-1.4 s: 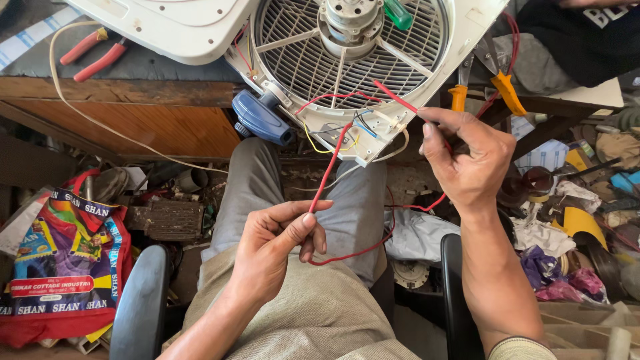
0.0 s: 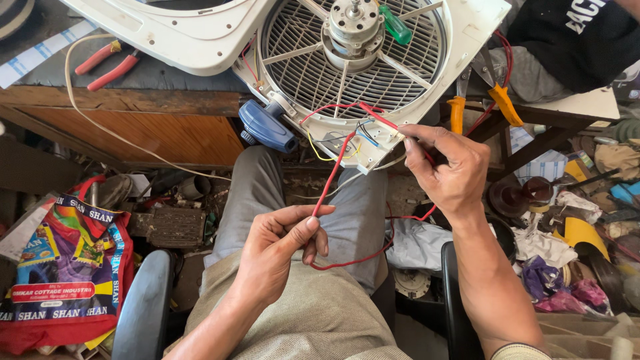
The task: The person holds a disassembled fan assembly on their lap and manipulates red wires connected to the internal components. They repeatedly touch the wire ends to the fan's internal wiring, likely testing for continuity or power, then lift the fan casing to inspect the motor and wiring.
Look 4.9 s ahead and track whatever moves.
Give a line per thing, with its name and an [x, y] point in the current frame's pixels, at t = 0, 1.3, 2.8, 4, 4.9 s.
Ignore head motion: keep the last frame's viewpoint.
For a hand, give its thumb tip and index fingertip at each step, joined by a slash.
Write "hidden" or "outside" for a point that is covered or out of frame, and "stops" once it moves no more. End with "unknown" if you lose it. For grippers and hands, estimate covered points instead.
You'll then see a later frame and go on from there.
red test lead wire: [318, 207] [314, 201] [312, 200] hidden [308, 198]
right hand: [409, 140]/[408, 127] [411, 142]/[411, 127] [413, 150]/[410, 140] [409, 137]/[409, 126] [409, 135]/[408, 124]

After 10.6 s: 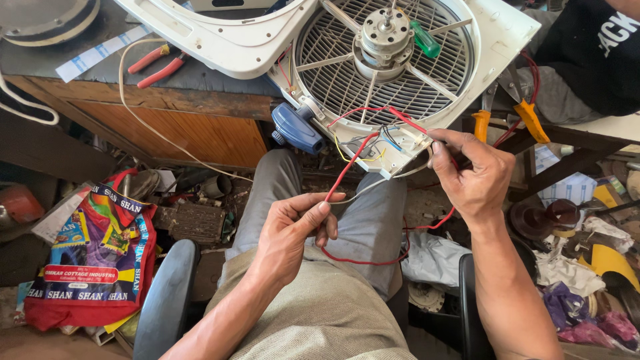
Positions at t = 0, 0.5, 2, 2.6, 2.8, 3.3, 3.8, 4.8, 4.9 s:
red test lead wire: [329, 196] [330, 196] [324, 232] [322, 227] [324, 228] [321, 225] stops
left hand: [325, 203]/[342, 198] [326, 204]/[343, 198] [320, 242]/[337, 236] [318, 235]/[335, 230] [320, 236]/[337, 231] [318, 233]/[335, 229] stops

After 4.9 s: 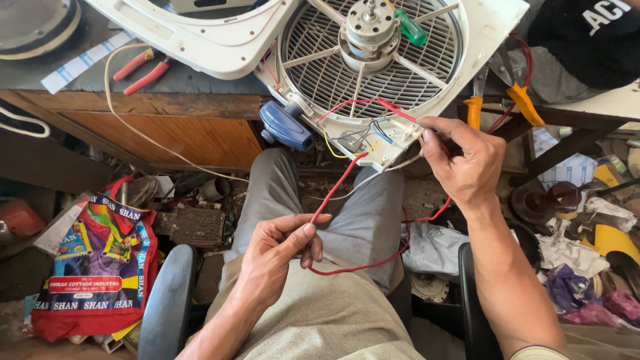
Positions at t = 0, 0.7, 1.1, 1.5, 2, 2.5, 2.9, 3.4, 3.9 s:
red test lead wire: [315, 217] [314, 216] [314, 211] [314, 212] [316, 198] [319, 194] stops
left hand: [311, 225]/[328, 220] [310, 224]/[327, 219] [310, 221]/[327, 215] [310, 220]/[328, 215] [312, 207]/[330, 202] [315, 201]/[332, 196] stops

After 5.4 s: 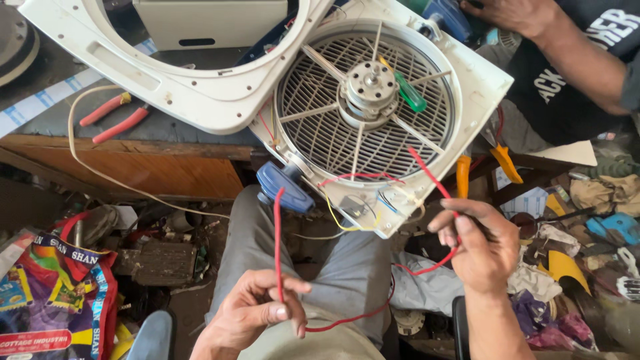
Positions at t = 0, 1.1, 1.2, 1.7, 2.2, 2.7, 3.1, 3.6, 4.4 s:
red test lead wire: [280, 285] [224, 226] [230, 227] [235, 227] [228, 229] [237, 241] [253, 242] [273, 243] [346, 258]
red test lead wire: [454, 212] [544, 213] [555, 228] [558, 228] [542, 223] [549, 234] [541, 238] [537, 243] [488, 255]
left hand: [283, 311]/[306, 290] [247, 237]/[255, 235] [248, 238]/[257, 234] [242, 237]/[257, 233] [238, 243]/[252, 238] [244, 256]/[260, 249] [258, 259]/[276, 252] [284, 259]/[298, 254] [353, 280]/[364, 273]
right hand: [464, 216]/[453, 198] [471, 65]/[467, 43] [471, 8]/outside [486, 9]/[462, 5] [504, 124]/[507, 110] [546, 235]/[552, 227] [540, 240]/[545, 236] [535, 246]/[542, 236] [445, 277]/[492, 245]

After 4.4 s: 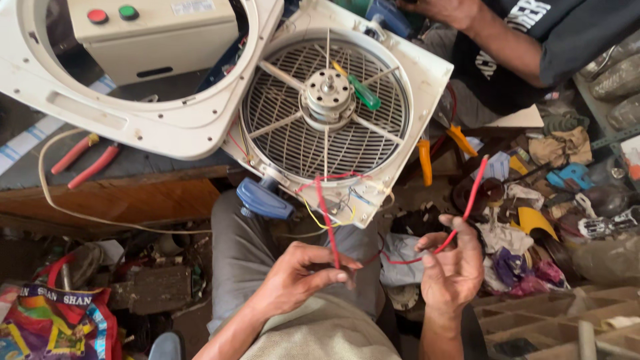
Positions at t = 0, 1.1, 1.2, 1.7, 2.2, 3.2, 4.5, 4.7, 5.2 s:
red test lead wire: [336, 258] [304, 272] [303, 270] [301, 266] [309, 260] [294, 261] [291, 264] [290, 264] [295, 267]
red test lead wire: [458, 229] [427, 232] [420, 234] [410, 216] [453, 196] [416, 191] [430, 199] [428, 199] [444, 204]
thin yellow fan wire: [325, 227] [325, 227] [325, 227] [325, 227] [336, 211] [335, 223] [344, 220] [344, 222] [339, 219]
left hand: [346, 277]/[355, 268] [318, 288]/[323, 277] [317, 287]/[322, 276] [317, 282]/[323, 271] [324, 281]/[331, 267] [315, 280]/[320, 269] [312, 284]/[317, 273] stops
right hand: [425, 255]/[461, 219] [370, 265]/[424, 223] [363, 267]/[416, 227] [355, 228]/[403, 212] [379, 209]/[452, 190] [365, 211]/[410, 187] [374, 221]/[421, 192] [374, 221]/[421, 195] [406, 225]/[440, 203]

